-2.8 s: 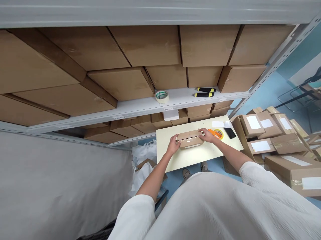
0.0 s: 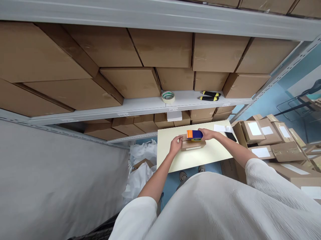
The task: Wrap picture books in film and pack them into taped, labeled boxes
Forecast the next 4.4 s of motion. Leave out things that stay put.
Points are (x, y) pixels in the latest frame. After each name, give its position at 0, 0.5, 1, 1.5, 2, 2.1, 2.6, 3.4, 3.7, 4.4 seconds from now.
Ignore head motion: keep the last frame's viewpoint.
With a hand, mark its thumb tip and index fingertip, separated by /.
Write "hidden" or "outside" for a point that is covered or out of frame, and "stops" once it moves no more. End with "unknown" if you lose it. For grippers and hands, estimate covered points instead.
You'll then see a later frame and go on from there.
orange and blue tape dispenser: (195, 135) (195, 136) (193, 137) (196, 136) (194, 136) (193, 136) (193, 135) (194, 136) (195, 137) (209, 136)
left hand: (181, 138)/(184, 138) (187, 135)/(186, 139) (182, 135)/(181, 140) (171, 138)/(171, 142) (174, 141)/(174, 144) (175, 140)/(175, 144) (180, 141)/(180, 143) (188, 148)/(184, 133) stops
right hand: (202, 141)/(199, 135) (202, 141)/(199, 135) (201, 143)/(197, 136) (205, 142)/(201, 135) (203, 141)/(199, 135) (202, 141)/(199, 135) (202, 141)/(199, 135) (201, 141)/(198, 134) (203, 141)/(199, 134) (217, 138)/(212, 133)

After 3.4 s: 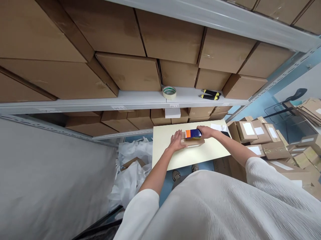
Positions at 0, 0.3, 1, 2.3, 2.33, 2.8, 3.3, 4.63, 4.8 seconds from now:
orange and blue tape dispenser: (194, 133) (194, 134) (207, 134) (207, 135) (207, 135) (212, 134) (203, 111) (184, 96) (185, 93)
right hand: (200, 138)/(197, 132) (202, 139)/(198, 132) (215, 136)/(211, 132) (213, 136)/(209, 132) (213, 136)/(209, 132) (213, 137)/(213, 135) (210, 113)/(207, 112) (190, 102)/(189, 91) (199, 107)/(198, 98)

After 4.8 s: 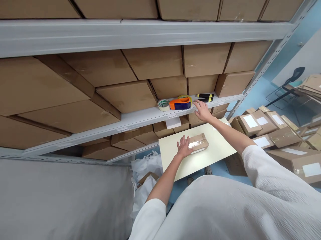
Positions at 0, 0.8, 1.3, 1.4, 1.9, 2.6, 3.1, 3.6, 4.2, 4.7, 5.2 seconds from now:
left hand: (194, 150)/(189, 136) (216, 131)/(218, 129) (220, 129)/(221, 128) (221, 129)/(221, 127) (222, 129)/(222, 127) (221, 126)/(219, 122) stops
right hand: (196, 111)/(192, 103) (228, 127)/(225, 126) (225, 126)/(224, 125) (225, 126)/(224, 125) (226, 126)/(224, 124) (224, 124)/(221, 120) stops

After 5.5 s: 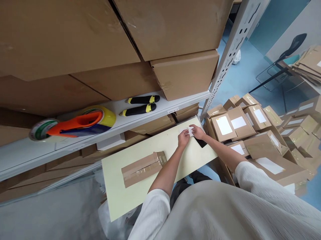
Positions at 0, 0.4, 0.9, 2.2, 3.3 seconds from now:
white adhesive label: (190, 131) (189, 132) (178, 132) (135, 164) (143, 171)
white label backing paper: hidden hidden (191, 132) (185, 136) (185, 136)
left hand: (188, 135)/(189, 131) (183, 135)/(184, 133) (169, 135)/(169, 133) (120, 172)/(120, 166) (133, 177)/(130, 175)
right hand: (193, 133)/(189, 127) (196, 131)/(192, 127) (198, 134)/(193, 131) (148, 159)/(148, 158) (154, 166)/(151, 162)

